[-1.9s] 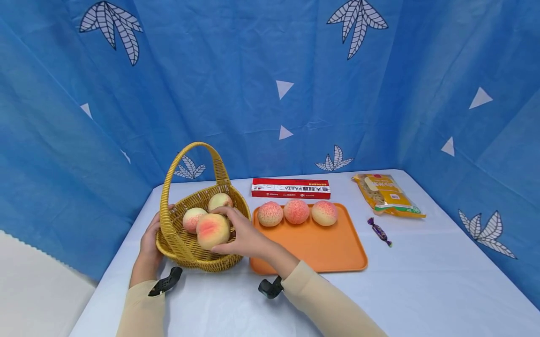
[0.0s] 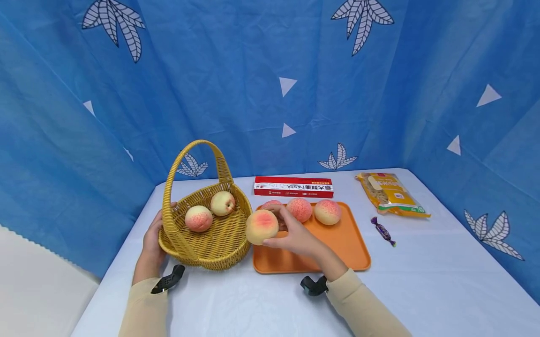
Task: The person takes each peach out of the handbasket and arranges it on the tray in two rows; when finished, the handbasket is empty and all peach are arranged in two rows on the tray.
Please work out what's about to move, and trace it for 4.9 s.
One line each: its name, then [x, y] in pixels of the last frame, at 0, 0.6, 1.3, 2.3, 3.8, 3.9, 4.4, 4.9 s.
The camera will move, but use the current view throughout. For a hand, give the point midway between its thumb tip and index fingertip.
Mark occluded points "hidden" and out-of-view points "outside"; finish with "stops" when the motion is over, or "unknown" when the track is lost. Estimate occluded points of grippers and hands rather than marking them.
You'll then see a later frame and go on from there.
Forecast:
yellow peach with red blush: [262, 227] [272, 232] [273, 239] [268, 243] stops
right hand: [262, 226] [271, 232] [272, 238] [273, 228] [225, 208] [224, 208] [219, 207] [217, 203]

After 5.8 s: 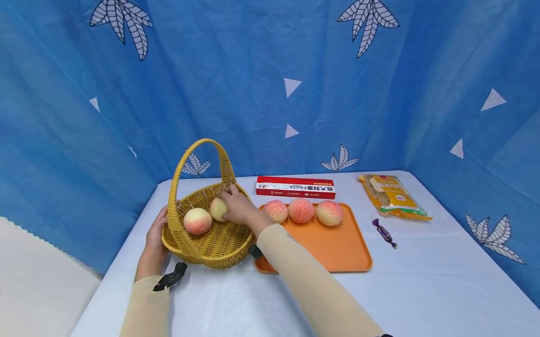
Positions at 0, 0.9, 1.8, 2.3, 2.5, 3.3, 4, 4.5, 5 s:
pink speckled peach: [220, 209] [217, 212] [218, 209] [230, 208] [236, 207] [269, 209] [296, 219] [302, 227] [304, 235]
right hand: [217, 206] [214, 209] [217, 206] [226, 206] [232, 205] [268, 208] [297, 217] [299, 227] [301, 236]

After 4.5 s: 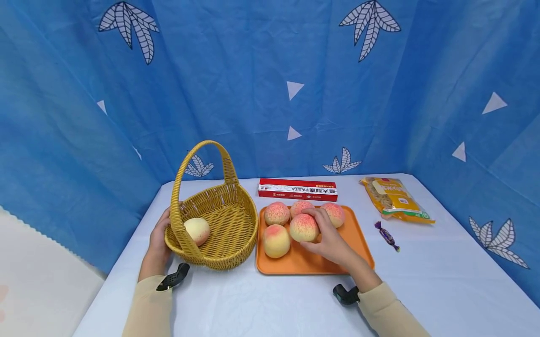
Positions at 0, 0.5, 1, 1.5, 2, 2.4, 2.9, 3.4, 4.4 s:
pink speckled peach: [304, 228] [306, 236] [304, 238] stops
right hand: [301, 228] [302, 238] [300, 240] [297, 241] [289, 235] [278, 228] [256, 227] [236, 229] [206, 222]

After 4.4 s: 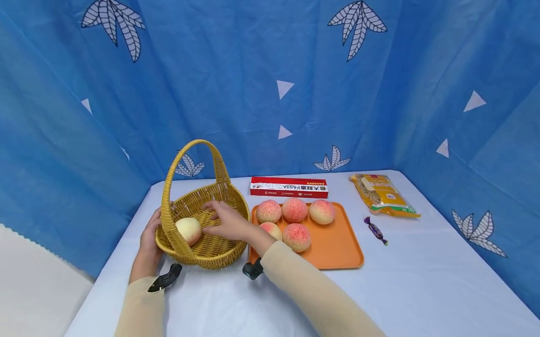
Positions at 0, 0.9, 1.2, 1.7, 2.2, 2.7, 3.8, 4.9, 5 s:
pale speckled peach: [187, 231] [188, 230] [188, 231] [190, 234] [191, 234] [192, 236] [192, 224] [214, 227] [216, 228]
right hand: [198, 221] [182, 229] [182, 233] [185, 236] [185, 234] [186, 237] [185, 225] [208, 227] [209, 227]

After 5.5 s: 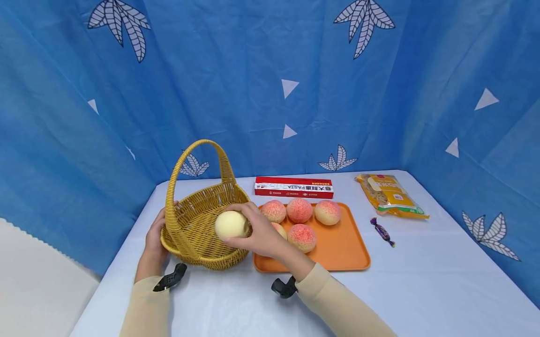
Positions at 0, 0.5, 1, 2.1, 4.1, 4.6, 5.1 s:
pale speckled peach: [231, 227] [255, 219] [282, 212] [327, 219] [332, 238] stops
right hand: [223, 227] [251, 218] [281, 211] [327, 215] [333, 237] [335, 230] unknown

